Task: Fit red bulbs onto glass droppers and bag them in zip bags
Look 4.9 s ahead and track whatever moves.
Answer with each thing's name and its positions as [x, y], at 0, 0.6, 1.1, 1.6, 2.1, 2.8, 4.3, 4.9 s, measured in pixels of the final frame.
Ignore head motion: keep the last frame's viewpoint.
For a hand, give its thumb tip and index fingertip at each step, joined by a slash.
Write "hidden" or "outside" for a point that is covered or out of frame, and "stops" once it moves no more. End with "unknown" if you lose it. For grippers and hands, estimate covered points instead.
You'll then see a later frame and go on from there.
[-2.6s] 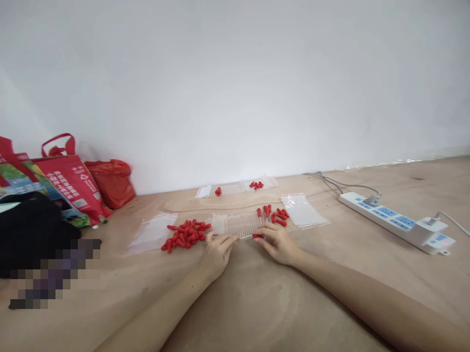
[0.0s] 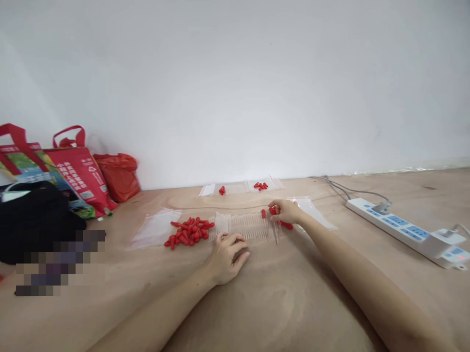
red rubber bulb: hidden hidden hidden hidden [281, 211] [281, 203] [258, 249] [256, 253]
glass dropper tube: hidden hidden hidden hidden [271, 236] [245, 255] stops
left hand: [246, 254]/[250, 250] [246, 254]/[250, 252] [246, 254]/[249, 251] [269, 242]/[268, 241] [286, 245]/[275, 241] [248, 257]/[244, 255] [241, 251]/[248, 253] [242, 254]/[249, 256]
right hand: [272, 219]/[269, 209] [281, 216]/[272, 213] [273, 226]/[272, 219] [273, 220]/[273, 221] [280, 211]/[284, 213] [283, 209]/[286, 210] [256, 254]/[251, 253] [251, 259]/[249, 257]

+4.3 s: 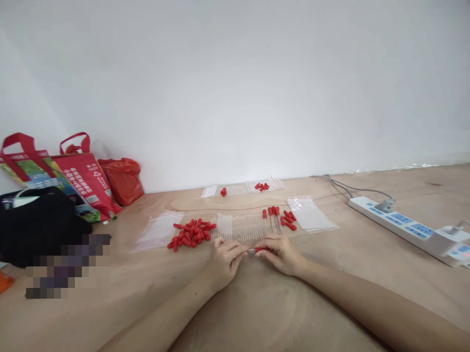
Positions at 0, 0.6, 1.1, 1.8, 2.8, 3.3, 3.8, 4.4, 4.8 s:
red rubber bulb: [260, 249] [258, 253] [259, 238] [276, 201] [271, 212] hidden hidden hidden hidden
glass dropper tube: [247, 250] [247, 253] [244, 243] [279, 218] [277, 228] hidden hidden hidden hidden
red rubber bulb: hidden hidden hidden hidden hidden hidden hidden [293, 215] [257, 219]
glass dropper tube: hidden hidden hidden hidden hidden [268, 230] [268, 230] [274, 276] [235, 236]
left hand: [244, 251]/[250, 253] [244, 254]/[251, 256] [245, 249]/[248, 240] [245, 254]/[251, 252] [246, 254]/[253, 250] [246, 254]/[253, 250] [247, 254]/[252, 253] [276, 282]/[272, 283] [234, 240]/[237, 242]
right hand: [258, 253]/[253, 253] [253, 259]/[251, 257] [253, 240]/[249, 240] [271, 208]/[270, 201] [273, 215]/[271, 217] [270, 216]/[271, 217] [272, 228]/[277, 231] [294, 228]/[296, 227] [260, 223]/[259, 220]

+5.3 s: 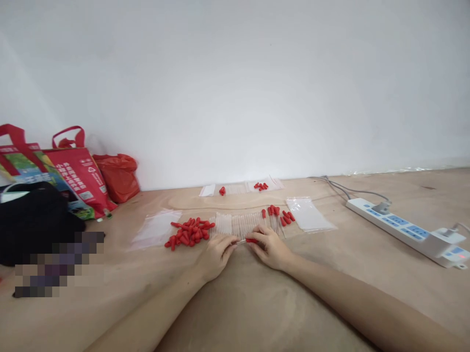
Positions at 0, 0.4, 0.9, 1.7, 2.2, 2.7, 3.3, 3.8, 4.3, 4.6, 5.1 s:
red rubber bulb: [251, 241] [251, 243] [251, 247] [255, 242] [256, 245] [259, 228] [271, 201] [269, 211] stops
glass dropper tube: [239, 242] [240, 244] [241, 246] [242, 242] [243, 246] [243, 236] [270, 221] [271, 227] stops
left hand: [235, 244]/[240, 243] [236, 247]/[242, 246] [236, 248]/[243, 251] [238, 245]/[243, 241] [239, 248]/[241, 250] [240, 245]/[242, 237] [237, 246]/[239, 245] [238, 242]/[239, 240] [254, 229]/[252, 220] [246, 240]/[248, 234] [243, 251]/[249, 248]
right hand: [253, 246]/[244, 240] [249, 247]/[243, 245] [250, 250]/[245, 249] [251, 246]/[249, 243] [250, 248]/[250, 247] [251, 232]/[251, 223] [267, 205]/[269, 204] [276, 205]/[280, 207] [281, 222]/[288, 227] [284, 219]/[288, 225] [286, 216]/[289, 225]

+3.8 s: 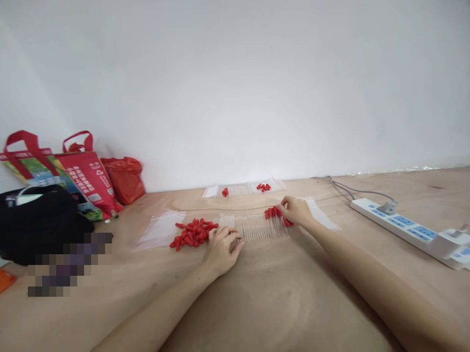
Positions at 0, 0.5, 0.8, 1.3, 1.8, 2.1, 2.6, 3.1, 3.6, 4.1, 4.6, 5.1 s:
red rubber bulb: hidden [288, 217] [289, 216] [291, 216] [258, 247] [259, 254] [261, 241] [262, 247] [262, 257] [262, 259] [263, 237] [283, 199]
glass dropper tube: hidden hidden hidden [245, 237] [238, 250] [239, 248] [246, 244] [249, 249] [250, 256] [251, 259] [249, 246] [281, 219]
left hand: [241, 243]/[242, 240] [257, 230]/[255, 220] [250, 241]/[251, 234] [247, 252]/[252, 248] [240, 257]/[237, 255] [233, 249]/[232, 254] [238, 247]/[245, 245] [242, 251]/[249, 249] [241, 256]/[251, 256] [245, 260]/[256, 259] [248, 252]/[253, 248] [241, 243]/[244, 241]
right hand: [279, 206]/[283, 208] [284, 223]/[292, 227] [287, 220]/[292, 225] [289, 216]/[292, 226] [263, 248]/[267, 249] [257, 257]/[259, 250] [261, 242]/[255, 242] [259, 251]/[255, 251] [259, 263]/[256, 261] [257, 265]/[256, 264] [254, 247]/[253, 238] [278, 199]/[278, 195]

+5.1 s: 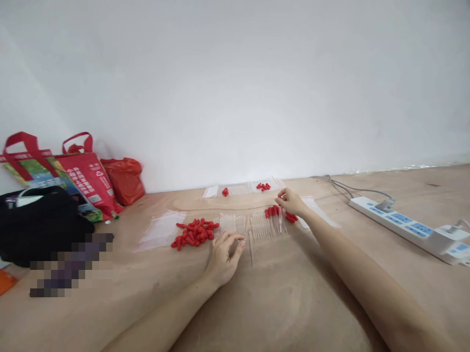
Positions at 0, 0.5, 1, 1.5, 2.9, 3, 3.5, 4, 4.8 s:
red rubber bulb: [283, 198] [280, 210] [280, 210] [280, 210] [280, 210] [280, 210] [280, 210] [280, 210] hidden
red rubber bulb: hidden hidden [295, 214] [293, 209] [260, 244] [261, 244] [261, 251] [260, 255] [279, 191]
glass dropper tube: hidden [249, 238] [251, 235] [240, 235] [247, 245] [248, 245] [249, 249] [247, 256] [275, 211]
left hand: [242, 242]/[244, 240] [252, 253]/[245, 254] [251, 243]/[247, 249] [232, 241]/[238, 239] [236, 250]/[249, 245] [237, 250]/[248, 246] [236, 252]/[247, 250] [243, 257]/[247, 257] [236, 245]/[232, 224]
right hand: [277, 198]/[277, 194] [286, 207]/[290, 208] [292, 221]/[297, 220] [289, 216]/[291, 217] [258, 247]/[251, 247] [258, 248]/[251, 248] [257, 254]/[254, 253] [254, 260]/[252, 258] [276, 184]/[273, 189]

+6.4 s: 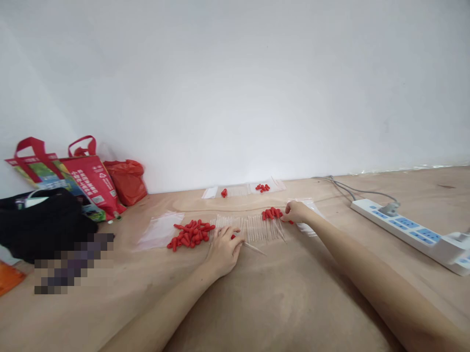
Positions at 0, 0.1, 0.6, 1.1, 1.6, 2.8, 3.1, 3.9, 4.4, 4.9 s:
red rubber bulb: [234, 237] [235, 237] [266, 212] [265, 213] [265, 213] [265, 213] [265, 213] [265, 213] [265, 213] hidden
glass dropper tube: [252, 247] [251, 248] [269, 228] [268, 228] [268, 228] [268, 228] [268, 228] [268, 228] [268, 228] hidden
red rubber bulb: hidden hidden [286, 217] [285, 220] [283, 220] [252, 245] [254, 247] [254, 252] [253, 255] [264, 218]
glass dropper tube: hidden hidden hidden hidden [249, 234] [240, 246] [241, 247] [242, 253] [242, 255] [243, 231]
left hand: [238, 243]/[244, 244] [239, 242]/[244, 243] [266, 214]/[268, 216] [245, 222]/[242, 224] [248, 228]/[246, 228] [233, 247]/[240, 247] [233, 249]/[243, 246] [234, 255]/[244, 252] [236, 255]/[244, 258] [237, 250]/[234, 227]
right hand: [285, 221]/[287, 219] [286, 223]/[286, 217] [292, 222]/[285, 220] [287, 220]/[286, 223] [285, 225]/[288, 227] [249, 249]/[247, 249] [248, 251]/[246, 252] [248, 257]/[245, 255] [245, 260]/[246, 260] [257, 220]/[258, 212]

